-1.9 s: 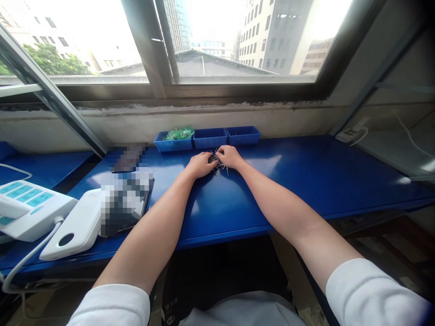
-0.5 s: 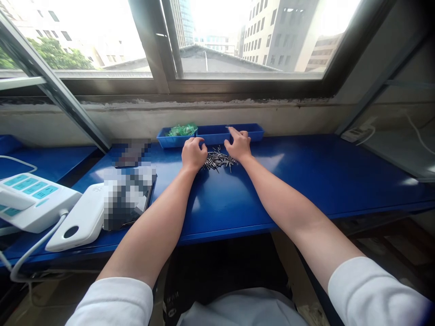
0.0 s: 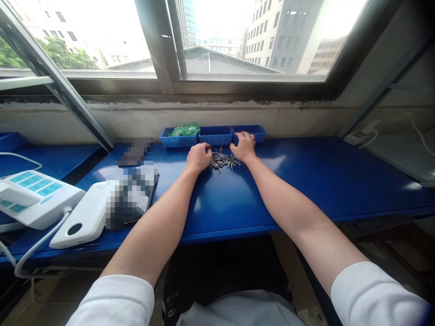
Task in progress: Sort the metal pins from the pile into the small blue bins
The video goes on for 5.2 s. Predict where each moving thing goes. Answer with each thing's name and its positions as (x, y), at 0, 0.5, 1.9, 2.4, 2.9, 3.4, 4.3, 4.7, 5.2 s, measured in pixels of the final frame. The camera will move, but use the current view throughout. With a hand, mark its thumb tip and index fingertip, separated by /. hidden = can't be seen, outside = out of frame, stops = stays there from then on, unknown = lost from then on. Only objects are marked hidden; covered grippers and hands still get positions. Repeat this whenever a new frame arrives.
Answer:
metal pin: hidden hidden (219, 145) (224, 134) (226, 129) hidden hidden hidden hidden
left hand: (210, 150)/(212, 148) (215, 155)/(216, 155) (214, 147)/(216, 148) (210, 147)/(207, 141) (213, 151)/(210, 149) (216, 152)/(210, 150) (225, 161)/(218, 152) (225, 161)/(219, 152) (221, 150)/(219, 149)
right hand: (231, 144)/(234, 136) (217, 154)/(220, 154) (220, 137)/(221, 147) (224, 141)/(223, 135) (221, 145)/(225, 133) (234, 142)/(241, 131) (221, 152)/(221, 155) (222, 153)/(221, 153) (218, 144)/(218, 143)

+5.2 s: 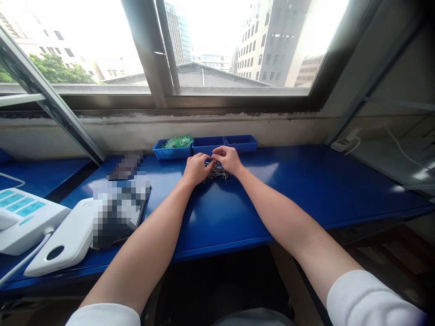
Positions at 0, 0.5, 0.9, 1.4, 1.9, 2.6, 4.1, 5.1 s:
metal pin: (212, 158) (212, 157) (211, 156) (234, 138) (238, 141) hidden hidden hidden
left hand: (215, 161)/(213, 160) (210, 159)/(212, 159) (210, 158)/(209, 155) (206, 160)/(203, 156) (206, 161)/(204, 159) (199, 161)/(201, 160) (207, 159)/(210, 161) (201, 159)/(203, 155)
right hand: (212, 155)/(212, 154) (213, 155)/(212, 154) (214, 155)/(211, 153) (229, 153)/(233, 139) (230, 155)/(236, 142) (213, 167)/(214, 163) (214, 155)/(216, 166) (223, 149)/(221, 152)

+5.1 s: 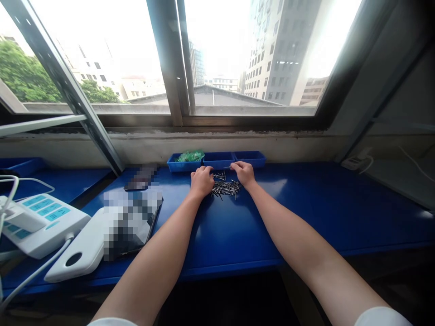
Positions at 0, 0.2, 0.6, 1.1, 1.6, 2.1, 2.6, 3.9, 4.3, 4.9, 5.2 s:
metal pin: (228, 168) (237, 160) (247, 153) hidden hidden hidden hidden hidden hidden hidden hidden
metal pin: hidden hidden hidden hidden hidden hidden (224, 171) (233, 157) hidden hidden hidden
left hand: (211, 174)/(213, 169) (208, 175)/(209, 171) (207, 175)/(207, 171) (214, 176)/(210, 173) (225, 187)/(218, 175) (224, 181)/(222, 176) (222, 175)/(224, 172) (219, 174)/(213, 167) (220, 178)/(214, 177) (224, 179)/(216, 175) (230, 196)/(223, 173)
right hand: (233, 164)/(231, 167) (240, 164)/(238, 161) (244, 167)/(246, 154) (234, 171)/(232, 168) (224, 179)/(223, 178) (226, 178)/(226, 181) (227, 170)/(225, 174) (230, 169)/(233, 158) (238, 166)/(247, 158) (238, 167)/(245, 157) (225, 172)/(229, 168)

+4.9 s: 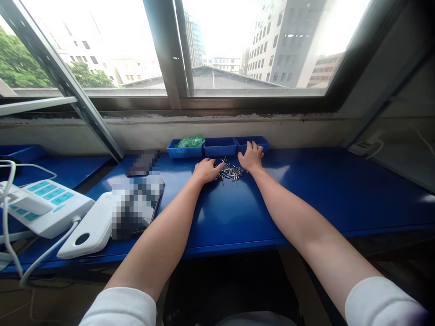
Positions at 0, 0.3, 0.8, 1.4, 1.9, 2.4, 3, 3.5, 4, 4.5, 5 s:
metal pin: hidden hidden hidden hidden (223, 157) (223, 156) (227, 145) (233, 140) hidden hidden hidden
left hand: (225, 164)/(217, 161) (231, 181)/(224, 158) (233, 179)/(228, 163) (229, 170)/(224, 162) (225, 164)/(224, 154) (222, 159)/(224, 159) (213, 154)/(214, 150) (215, 160)/(214, 157) (232, 173)/(224, 160) stops
right hand: (240, 152)/(247, 142) (226, 157)/(230, 153) (222, 159)/(221, 166) (226, 163)/(226, 163) (225, 158)/(222, 159) (222, 156)/(224, 156) (225, 155)/(226, 144) (228, 159)/(232, 143) (226, 159)/(230, 154) (225, 162)/(224, 164) (226, 159)/(224, 161)

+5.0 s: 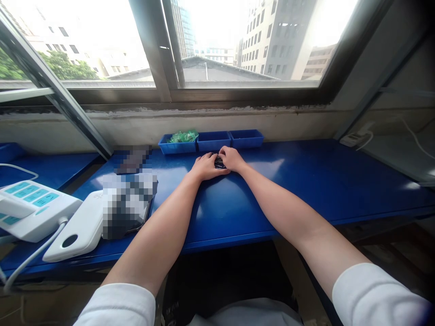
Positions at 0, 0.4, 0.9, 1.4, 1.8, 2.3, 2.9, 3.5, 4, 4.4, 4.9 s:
metal pin: hidden (219, 152) (216, 150) (232, 138) hidden hidden hidden hidden hidden hidden hidden
metal pin: hidden hidden hidden hidden hidden hidden hidden (219, 151) (217, 150) (229, 135) hidden
left hand: (227, 171)/(221, 157) (226, 168)/(219, 154) (214, 151)/(217, 152) (212, 153)/(210, 147) (213, 155)/(211, 150) (227, 170)/(217, 155) (227, 169)/(217, 154) (218, 154)/(220, 155) (212, 151)/(215, 152) (213, 153)/(211, 150) (215, 156)/(211, 153)
right hand: (220, 154)/(218, 156) (220, 153)/(218, 152) (217, 148)/(219, 149) (230, 149)/(231, 140) (233, 152)/(238, 138) (221, 159)/(225, 156) (220, 157)/(220, 158) (218, 147)/(221, 159) (221, 145)/(221, 148) (231, 140)/(231, 138) (236, 146)/(245, 134)

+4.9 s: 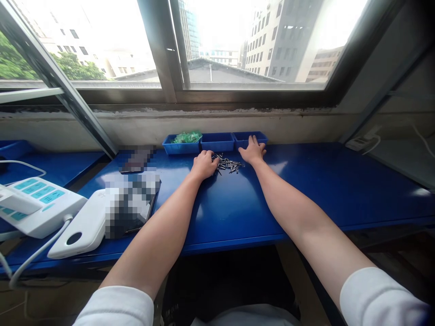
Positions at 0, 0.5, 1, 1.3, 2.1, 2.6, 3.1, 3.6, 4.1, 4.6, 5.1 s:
metal pin: hidden hidden hidden hidden hidden hidden hidden (218, 153) (234, 139) hidden hidden
left hand: (219, 157)/(215, 154) (230, 175)/(221, 155) (231, 173)/(220, 156) (229, 171)/(219, 153) (229, 171)/(220, 155) (228, 171)/(220, 155) (225, 165)/(219, 150) (216, 155)/(220, 156) (215, 153)/(216, 150) (216, 157)/(217, 154) (218, 159)/(217, 155)
right hand: (240, 147)/(249, 135) (223, 151)/(230, 149) (225, 151)/(228, 149) (225, 159)/(227, 160) (222, 158)/(222, 161) (224, 160)/(224, 162) (225, 151)/(224, 154) (219, 156)/(219, 155) (231, 151)/(234, 140) (236, 150)/(242, 137) (238, 155)/(243, 137)

